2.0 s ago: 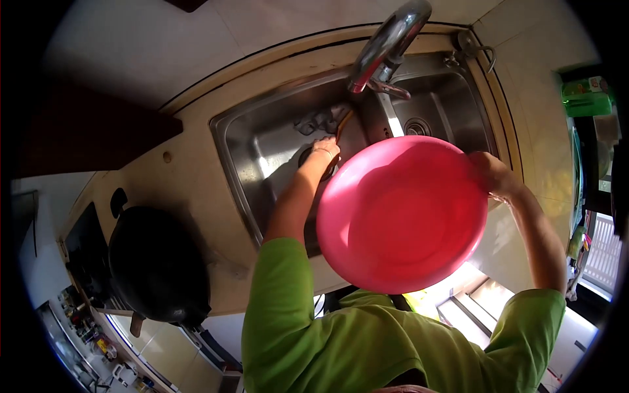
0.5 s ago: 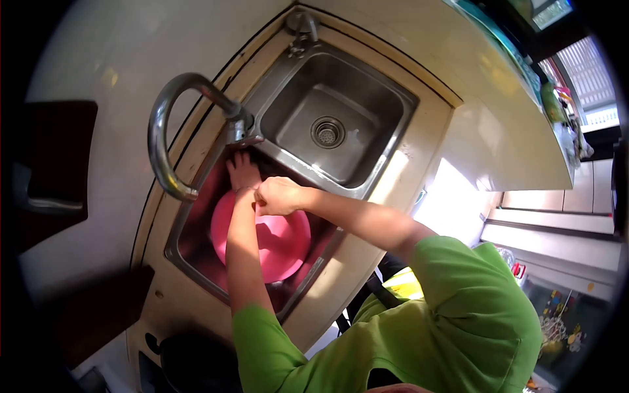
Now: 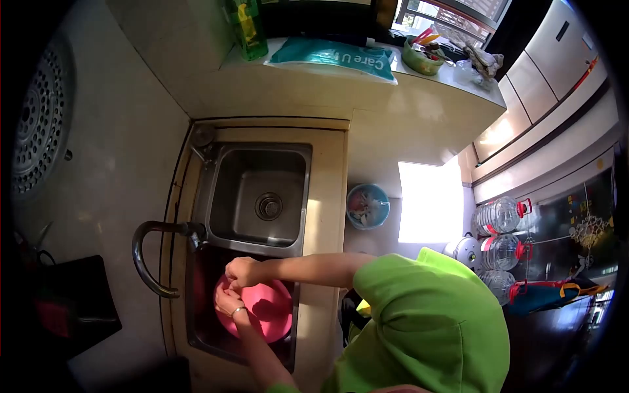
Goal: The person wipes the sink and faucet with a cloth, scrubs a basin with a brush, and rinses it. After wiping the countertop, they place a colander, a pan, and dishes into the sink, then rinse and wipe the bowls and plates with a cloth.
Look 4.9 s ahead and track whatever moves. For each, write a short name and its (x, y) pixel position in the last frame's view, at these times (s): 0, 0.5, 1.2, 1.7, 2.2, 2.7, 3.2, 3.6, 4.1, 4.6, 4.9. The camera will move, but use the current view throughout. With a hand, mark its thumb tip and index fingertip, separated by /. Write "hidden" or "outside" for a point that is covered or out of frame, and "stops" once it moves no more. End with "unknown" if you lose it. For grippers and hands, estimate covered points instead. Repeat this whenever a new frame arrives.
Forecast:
white cleaning cloth: (486, 63) (487, 49) hidden hidden (493, 58) (413, 90) (136, 265) (155, 298) (156, 284) (148, 242) (172, 229)
left hand: (233, 289)/(225, 285) (235, 340)/(236, 341) (302, 385)/(295, 389) outside outside outside (183, 309)/(161, 311) (169, 282)/(159, 276) (170, 273)/(161, 274) (174, 281)/(167, 283) (174, 286)/(167, 287)
right hand: (236, 288)/(239, 281) (478, 52)/(479, 48) (472, 54)/(478, 51) (490, 27)/(488, 22) (498, 66)/(496, 56) (511, 37)/(508, 33) (177, 260)/(162, 251) (158, 288)/(144, 299) (152, 274)/(142, 275) (150, 250)/(136, 240) (172, 243)/(166, 234)

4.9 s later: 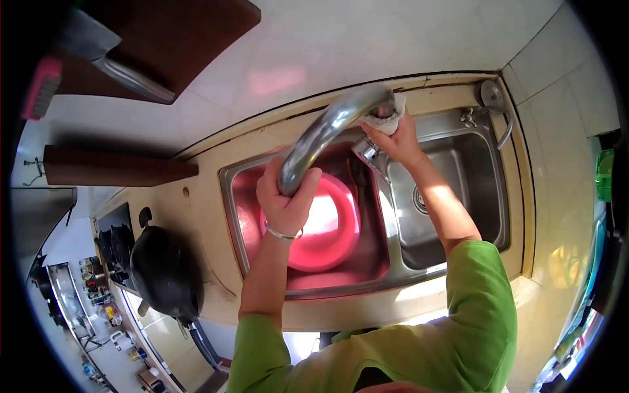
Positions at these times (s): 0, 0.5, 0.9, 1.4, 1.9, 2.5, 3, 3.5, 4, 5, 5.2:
white cleaning cloth: (385, 116) (413, 149) (323, 216) stops
black wok with wooden handle: (165, 272) (165, 272) (165, 272) (170, 276) (148, 279) (131, 374) outside outside (469, 296) (451, 206) (452, 203)
left hand: (306, 170)/(298, 162) (309, 246)/(286, 226) (203, 318)/(191, 312) (155, 300)/(146, 288) (143, 306)/(135, 301) (189, 382)/(180, 372) outside outside (457, 353)/(461, 351) (478, 264)/(466, 269) (475, 273)/(461, 278)
right hand: (366, 127)/(374, 110) (376, 217)/(371, 192) (262, 236)/(254, 220) (178, 234)/(188, 236) (152, 238)/(159, 239) (71, 337)/(86, 322) outside/(274, 390) (416, 389)/(408, 379) (525, 280)/(518, 280) (494, 182)/(491, 175) (493, 177)/(494, 167)

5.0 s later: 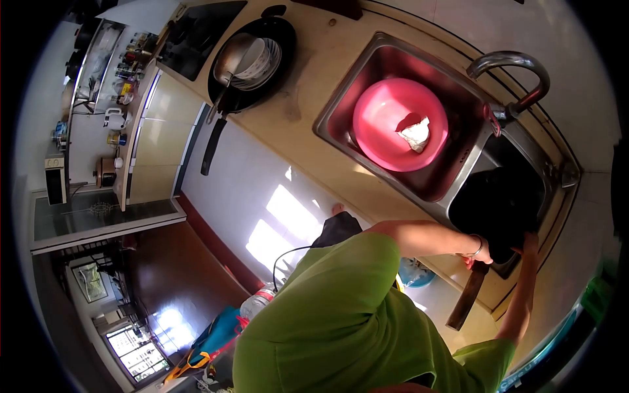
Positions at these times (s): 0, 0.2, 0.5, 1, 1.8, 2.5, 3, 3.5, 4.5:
black wok with wooden handle: (494, 211) (496, 211) (502, 203) (496, 195) stops
stack of striped plates and white bowls: (259, 63) (259, 63) (259, 63) (259, 63) (263, 62) (270, 6) (275, 14) (264, 37) (262, 64)
stainless steel bowl: (234, 57) (234, 57) (234, 57) (234, 57) (220, 52) (212, 40) (269, 64) (264, 69) (254, 89)
left hand: (491, 261)/(476, 260) (485, 264)/(471, 262) (460, 227)/(457, 206) (237, 87)/(218, 54) (214, 63)/(204, 46) (197, 43)/(194, 29) (247, 70)/(257, 73) (247, 77)/(248, 62) (250, 63)/(250, 60)
right hand: (523, 232)/(523, 229) (522, 233)/(526, 228) (525, 228)/(530, 229) (412, 123)/(413, 119) (280, 71)/(285, 69) (295, 18)/(301, 18) (301, 29)/(305, 30) (282, 50)/(287, 46) (275, 69)/(279, 75)

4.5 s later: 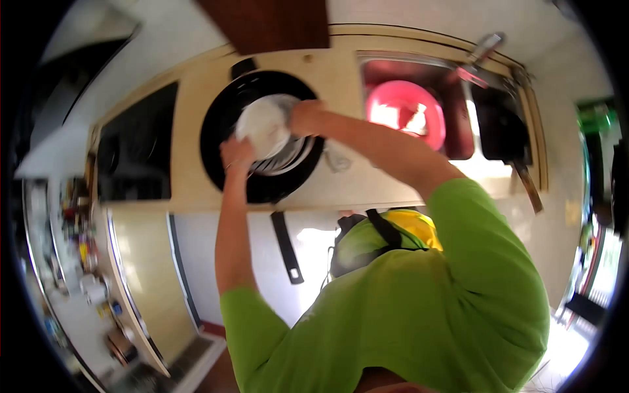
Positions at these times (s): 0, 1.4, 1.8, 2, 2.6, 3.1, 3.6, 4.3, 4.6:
white cleaning cloth: (414, 119) (340, 123) (345, 130) (367, 139) (465, 174) (476, 162) (474, 154) (471, 144) (465, 148)
large black pan with black handle: (262, 137) (260, 136) (267, 131) (283, 119) (413, 120) (415, 123) (390, 130) (414, 117) (412, 115)
stack of striped plates and white bowls: (270, 131) (423, 119) stops
left hand: (248, 137)/(240, 135) (221, 177)/(225, 174) (214, 181)/(211, 165) (208, 164)/(207, 142) (349, 117)/(350, 99) (357, 130)/(357, 111) (354, 130)/(352, 111) (361, 106)/(363, 93) (367, 96)/(363, 88)
right hand: (300, 126)/(307, 131) (319, 99)/(317, 113) (329, 112)/(337, 118) (358, 115)/(362, 124) (460, 153)/(453, 152) (467, 145)/(458, 147) (428, 135)/(425, 142) (461, 126)/(453, 123) (458, 132)/(452, 128)

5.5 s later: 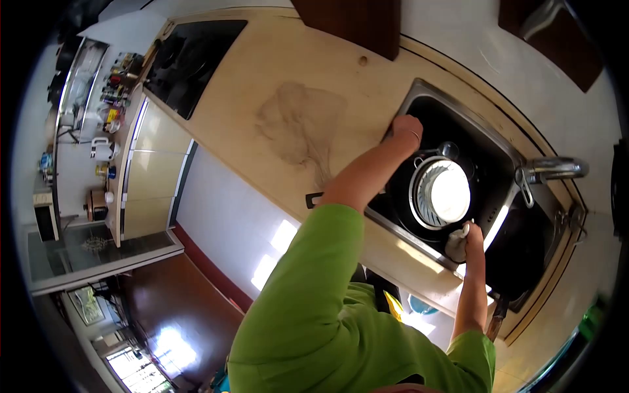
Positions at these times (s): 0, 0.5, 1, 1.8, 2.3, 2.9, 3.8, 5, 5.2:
white cleaning cloth: (457, 244) (472, 253) (463, 283) (474, 311) (471, 304) (428, 195) (258, 32) (254, 73) (255, 125)
thin beige mesh dishcloth: (300, 123) (300, 123) (302, 124) (489, 194) (482, 177) (487, 189) stops
left hand: (412, 134)/(410, 134) (377, 142)/(366, 125) (274, 121)/(278, 108) (496, 190)/(503, 175) (484, 192)/(485, 190) (417, 183)/(417, 174) (213, 138)/(209, 129) (210, 135)/(205, 119) (212, 134)/(207, 118)
right hand: (461, 228)/(460, 225) (485, 224)/(480, 226) (488, 259)/(479, 252) (503, 296)/(495, 284) (501, 284)/(489, 275) (441, 191)/(443, 177) (257, 30)/(260, 26) (241, 79)/(245, 75) (243, 120)/(244, 113)

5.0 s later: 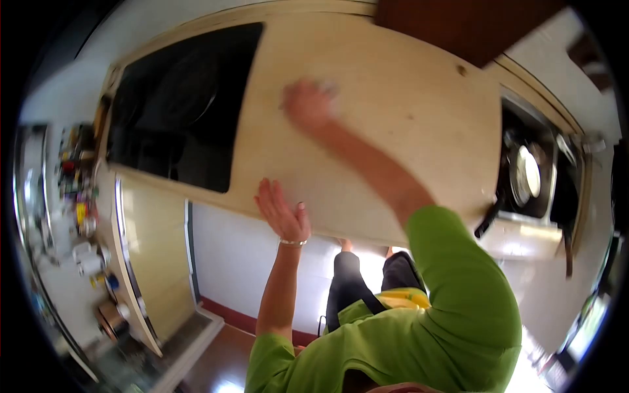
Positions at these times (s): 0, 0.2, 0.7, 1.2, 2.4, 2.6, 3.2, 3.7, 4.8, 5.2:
white cleaning cloth: (316, 93) (351, 167) (490, 114) (409, 230) (549, 245) (549, 245) (549, 245) hidden hidden hidden
left hand: (302, 203)/(277, 182) (304, 202)/(280, 180) (302, 199)/(280, 178) (295, 199)/(278, 181) (553, 223)/(554, 210) (565, 246)/(569, 238) (557, 310)/(560, 307) (566, 313)/(569, 310) (445, 376)/(442, 374) (477, 362)/(474, 361)
right hand: (300, 106)/(302, 99) (334, 165)/(331, 154) (482, 103)/(487, 104) (404, 242)/(402, 231) (528, 317)/(530, 315) (497, 364)/(496, 364) (546, 364)/(545, 362) (569, 342)/(567, 341) (596, 289)/(595, 285) (578, 314)/(577, 312)

